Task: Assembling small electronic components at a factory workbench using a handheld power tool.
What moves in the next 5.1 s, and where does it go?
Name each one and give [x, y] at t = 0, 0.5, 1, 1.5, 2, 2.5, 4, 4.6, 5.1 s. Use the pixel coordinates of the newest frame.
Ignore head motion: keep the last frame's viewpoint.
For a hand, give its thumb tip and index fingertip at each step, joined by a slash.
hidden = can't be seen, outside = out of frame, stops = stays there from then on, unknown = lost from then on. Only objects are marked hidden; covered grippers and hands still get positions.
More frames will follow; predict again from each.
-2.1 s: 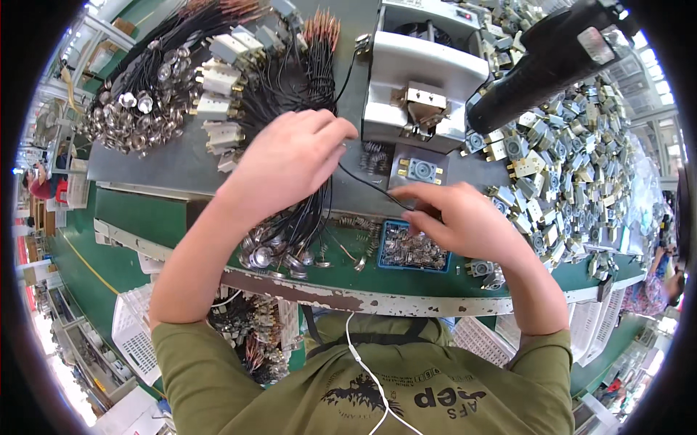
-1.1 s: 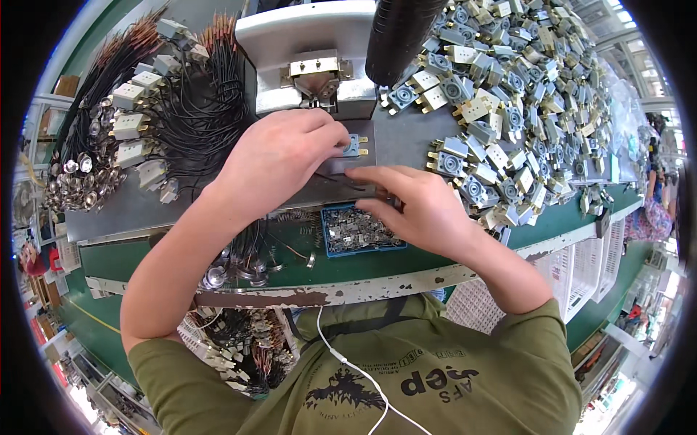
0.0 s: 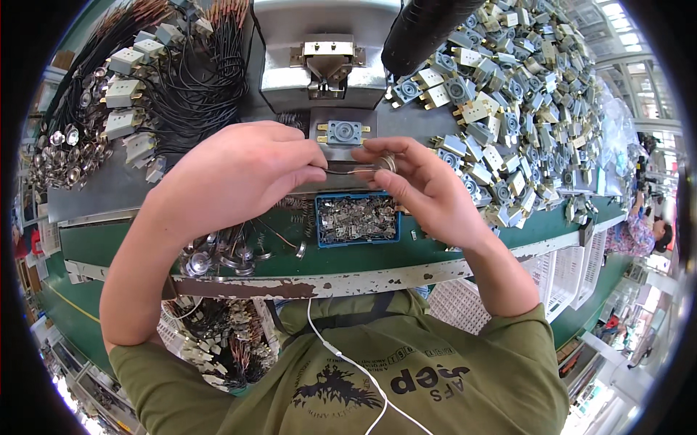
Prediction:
black electric screwdriver: [430, 29] [430, 29] [430, 29] [430, 29] [430, 29] [430, 29] outside outside outside
black wire with round metal disc: [376, 166] [368, 153] [370, 144] [366, 149] [354, 167] [351, 146] [347, 133] stops
left hand: [314, 183]/[310, 169] [302, 168]/[301, 155] [292, 170]/[309, 156] [316, 176]/[308, 162] [322, 187]/[299, 174] [328, 166]/[353, 123] [340, 147]/[344, 122] stops
right hand: [379, 177]/[366, 146] [371, 163]/[365, 133] [363, 160]/[353, 145] [369, 167]/[370, 122] [355, 191]/[341, 150] [457, 105]/[451, 67] outside unknown

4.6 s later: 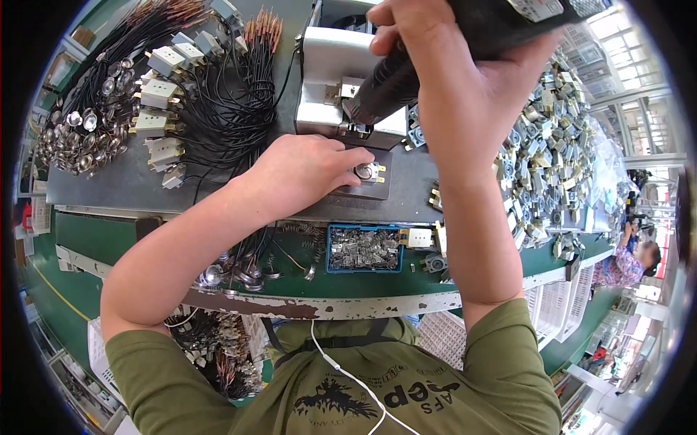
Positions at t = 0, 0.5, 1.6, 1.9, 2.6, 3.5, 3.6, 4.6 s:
black electric screwdriver: [463, 38] [457, 36] [503, 99] [501, 100] [461, 121] [510, 67] [510, 64] [456, 29]
left hand: [352, 183]/[364, 157] [352, 184]/[361, 162] [353, 182]/[357, 157] [353, 180]/[357, 157] [351, 181]/[358, 158] [340, 253]/[345, 246] [343, 255]/[348, 247] [349, 258]/[356, 250]
right hand: outside outside [432, 71]/[444, 63] [416, 82]/[431, 76] [434, 104]/[479, 71] [462, 13]/[488, 9] [452, 11]/[480, 7] outside

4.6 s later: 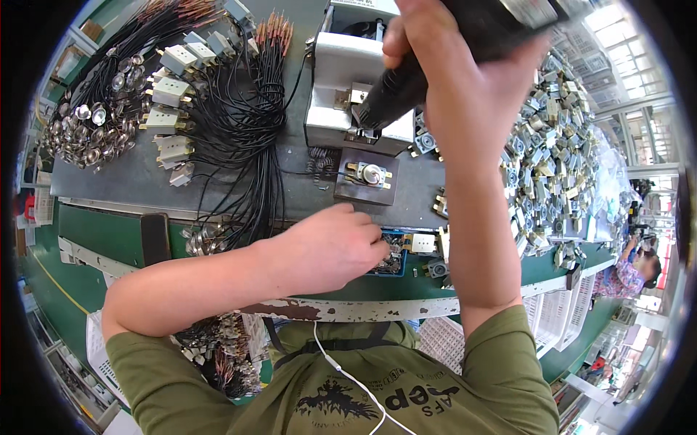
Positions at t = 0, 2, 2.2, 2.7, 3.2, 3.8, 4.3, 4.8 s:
black electric screwdriver: [463, 38] [440, 95] [516, 128] [474, 90] stops
grey thermostat housing with brass terminals: [368, 175] [368, 175] [368, 175] [361, 145] [173, 95] [173, 91] stops
black wire with round metal disc: [372, 174] [372, 174] [372, 174] [361, 144] hidden hidden hidden hidden
grey thermostat housing with brass terminals: hidden hidden hidden hidden [467, 157] [433, 196] [391, 166] [367, 171]
left hand: [353, 260]/[360, 253] [356, 180]/[350, 161] [360, 194]/[369, 169] [311, 149]/[330, 116] [165, 102]/[167, 73] [213, 283]/[197, 274] [147, 211]/[153, 195] [244, 204]/[236, 192]
right hand: outside [339, 117]/[346, 89] [521, 34]/[517, 22] [532, 108]/[552, 106] [484, 164]/[463, 141] [435, 210]/[440, 177] [391, 188]/[390, 165] [375, 187]/[370, 166]

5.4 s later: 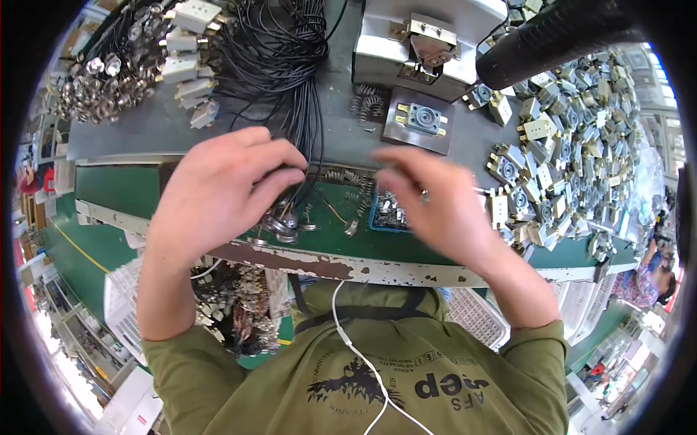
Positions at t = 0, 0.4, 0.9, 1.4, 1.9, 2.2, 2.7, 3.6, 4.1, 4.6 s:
black wire with round metal disc: hidden [331, 232] [396, 131] [422, 124] [422, 154] [433, 185] [467, 182] [460, 134] [428, 150] [429, 150]
left hand: [294, 178]/[286, 170] [282, 193]/[270, 183] [325, 106]/[340, 83] [398, 116]/[399, 98] [411, 120]/[413, 103] [403, 116]/[410, 108] [413, 146]/[418, 128] [376, 137]/[388, 122] [372, 145]/[389, 136] [390, 153]/[375, 136]
right hand: [381, 178]/[374, 152] [325, 174]/[333, 174] [433, 190]/[415, 136] [443, 160]/[428, 126] [425, 189]/[426, 151] [420, 213]/[426, 161] [450, 198]/[461, 155] [456, 158]/[451, 119] [450, 149]/[440, 140] [433, 161]/[425, 115]

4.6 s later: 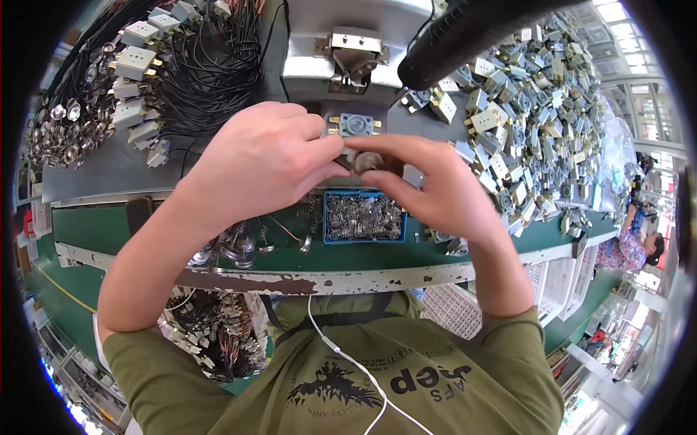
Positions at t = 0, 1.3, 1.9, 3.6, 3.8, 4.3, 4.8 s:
black electric screwdriver: [468, 33] [468, 33] [524, 42] outside outside [543, 33] [533, 63]
black wire with round metal disc: [367, 163] [356, 128] stops
left hand: [330, 171]/[312, 157] [332, 140]/[347, 117] [344, 141]/[345, 117] [348, 142]/[350, 121] [348, 141]/[349, 121] [349, 142]/[349, 120] [344, 141]/[351, 116]
right hand: [372, 173]/[359, 129] [576, 71]/[583, 27] [575, 7]/outside unknown

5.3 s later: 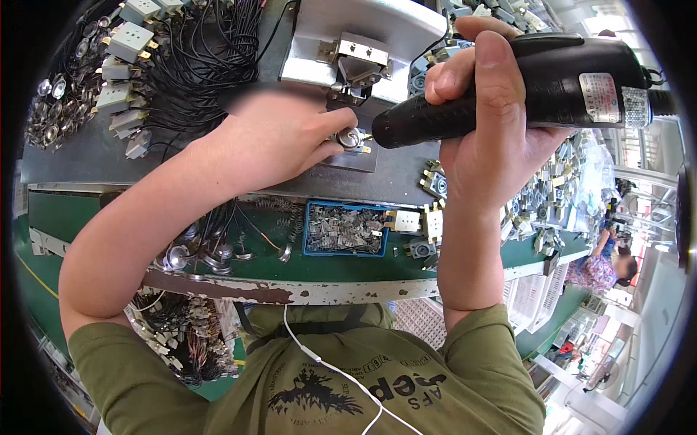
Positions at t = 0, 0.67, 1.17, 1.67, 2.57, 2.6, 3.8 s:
black electric screwdriver: [523, 92] [513, 83] [510, 76] [500, 120] [543, 42] [542, 41] [510, 8]
left hand: [333, 150]/[337, 126] [335, 147]/[338, 124] [334, 150]/[340, 127] [311, 232]/[317, 228] [326, 239]/[339, 234] [324, 240]/[336, 235] [311, 155]/[305, 145]
right hand: [489, 41]/[481, 24] [419, 41]/[428, 28] [396, 33]/[410, 12] [513, 48]/[510, 33] outside outside outside

